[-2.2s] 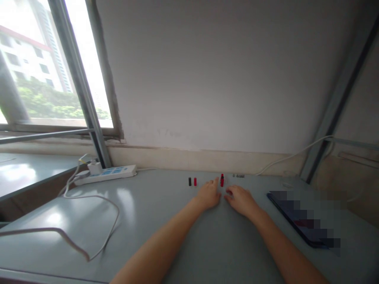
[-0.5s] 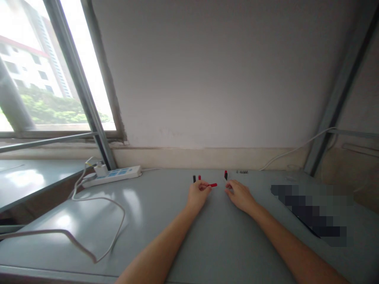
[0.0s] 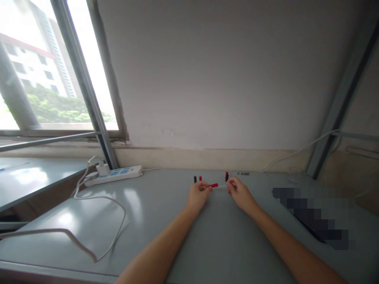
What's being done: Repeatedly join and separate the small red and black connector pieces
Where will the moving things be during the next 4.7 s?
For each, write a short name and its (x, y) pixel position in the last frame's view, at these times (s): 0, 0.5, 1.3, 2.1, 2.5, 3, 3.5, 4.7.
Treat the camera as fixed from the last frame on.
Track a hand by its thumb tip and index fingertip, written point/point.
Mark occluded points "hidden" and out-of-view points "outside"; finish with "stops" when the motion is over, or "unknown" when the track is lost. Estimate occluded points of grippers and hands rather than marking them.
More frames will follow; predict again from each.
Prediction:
small red connector: (214, 185) (217, 186) (214, 185) (206, 180) stops
small black connector: (226, 178) (226, 178) (226, 178) (226, 178) (226, 178) (226, 178) hidden (218, 183)
left hand: (211, 188)/(211, 187) (215, 186)/(214, 186) (207, 178)/(207, 181) (197, 177)/(199, 180) (208, 182)/(210, 188) (227, 200)/(227, 186) (225, 181)/(227, 174) (214, 184)/(214, 182)
right hand: (228, 183)/(227, 185) (228, 181)/(228, 184) (217, 191)/(215, 190) (208, 186)/(208, 184) (233, 182)/(233, 183) (230, 181)/(231, 182) (237, 190)/(235, 191) (228, 192)/(229, 192)

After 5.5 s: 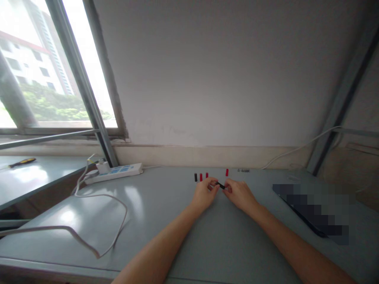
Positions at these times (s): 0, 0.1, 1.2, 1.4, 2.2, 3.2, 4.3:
small black connector: (221, 186) (220, 182) (213, 176) stops
small red connector: (227, 172) (227, 172) (227, 172) (227, 172) (219, 189) (217, 181) (224, 178)
left hand: (218, 185)/(218, 181) (213, 179)/(213, 176) (215, 188)/(218, 192) (218, 190)/(220, 194) (217, 190)/(222, 187) (216, 182)/(216, 180) (220, 195)/(223, 196)
right hand: (224, 190)/(224, 188) (223, 188)/(223, 188) (228, 177)/(230, 177) (227, 176)/(231, 174) (220, 191)/(220, 191) (226, 183)/(224, 185) (222, 183)/(223, 181)

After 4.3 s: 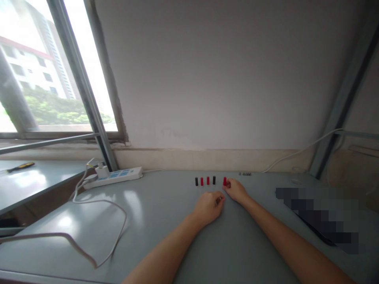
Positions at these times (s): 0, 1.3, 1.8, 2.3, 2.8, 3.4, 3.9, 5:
small red connector: (225, 181) (225, 181) (225, 181) (225, 181) (220, 189) (218, 192) (218, 190) (228, 177)
left hand: (221, 199)/(225, 201) (216, 196)/(217, 200) (214, 195)/(215, 199) (215, 195)/(215, 199) (217, 191)/(214, 181) (213, 189)/(214, 190) (213, 190)/(216, 188) (219, 196)/(220, 200)
right hand: (223, 186)/(224, 185) (229, 189)/(228, 188) (224, 189)/(227, 186) (222, 186)/(224, 185) (221, 194)/(220, 196) (227, 195)/(225, 195) (221, 190)/(220, 194) (227, 179)/(227, 179)

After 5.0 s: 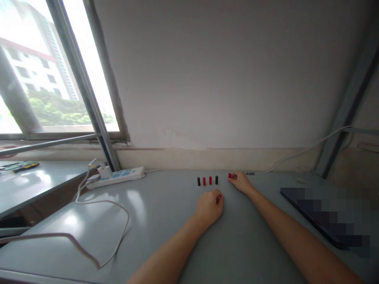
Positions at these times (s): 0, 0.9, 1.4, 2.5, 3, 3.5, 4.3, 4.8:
small black connector: (217, 180) (217, 180) (217, 180) (225, 193) (222, 190) (220, 189) (231, 182) (237, 179)
left hand: (222, 196)/(223, 200) (221, 196)/(222, 200) (218, 194)/(219, 196) (220, 189)/(219, 193) (217, 183)/(215, 195) (216, 186)/(217, 186) (225, 192)/(225, 192) (220, 194)/(222, 197)
right hand: (229, 178)/(229, 179) (232, 181)/(234, 180) (216, 187)/(218, 184) (228, 194)/(228, 194) (229, 193)/(229, 191) (228, 191)/(225, 191) (223, 197)/(222, 200) (235, 181)/(236, 184)

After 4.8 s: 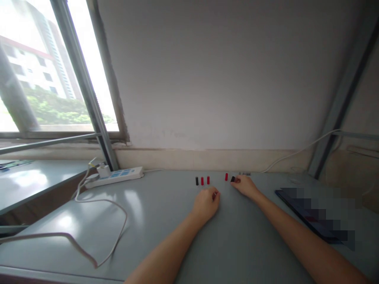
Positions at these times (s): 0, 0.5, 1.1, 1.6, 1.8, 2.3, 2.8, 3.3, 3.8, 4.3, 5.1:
small red connector: (208, 181) (208, 181) (208, 181) (208, 181) (208, 181) (212, 183) (217, 185) (214, 187) (215, 186) (216, 190) (226, 183)
left hand: (218, 194)/(219, 196) (219, 195)/(221, 200) (220, 196)/(221, 200) (214, 193)/(211, 180) (214, 192)/(209, 175) (206, 183)/(209, 181) (212, 184)/(215, 183) (209, 185)/(212, 184) (217, 186)/(214, 187) (217, 191)/(217, 191) (226, 186)/(227, 186)
right hand: (232, 182)/(233, 184) (228, 182)/(229, 185) (232, 184)/(230, 183) (230, 183)/(230, 183) (231, 185)/(233, 185) (228, 189)/(230, 195) (222, 183)/(224, 191) (219, 189)/(223, 187) (220, 192)/(219, 191) (235, 189)/(233, 188) (231, 186)/(231, 186)

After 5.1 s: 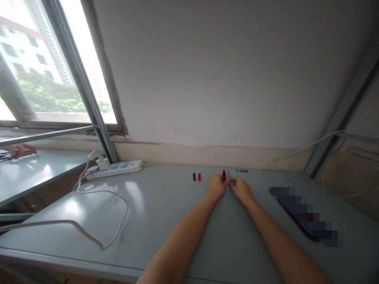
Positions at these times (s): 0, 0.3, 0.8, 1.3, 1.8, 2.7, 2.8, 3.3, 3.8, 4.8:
small red connector: (200, 177) (200, 177) (204, 178) (208, 180) (212, 180) (213, 182) (213, 182) (214, 181) (220, 186) (225, 183)
left hand: (224, 181)/(224, 181) (225, 182)/(222, 181) (205, 185)/(200, 167) (203, 178)/(207, 176) (208, 180)/(211, 177) (217, 183)/(216, 182) (216, 182)/(216, 183) (217, 180)/(215, 183) (221, 188)/(221, 188) (225, 186)/(220, 184)
right hand: (228, 182)/(228, 182) (228, 182)/(229, 183) (223, 186)/(224, 189) (222, 183)/(221, 186) (221, 182)/(220, 183) (220, 183)/(217, 182) (219, 183)/(216, 182) (225, 189)/(225, 188) (230, 184)/(230, 186) (230, 185)/(229, 187)

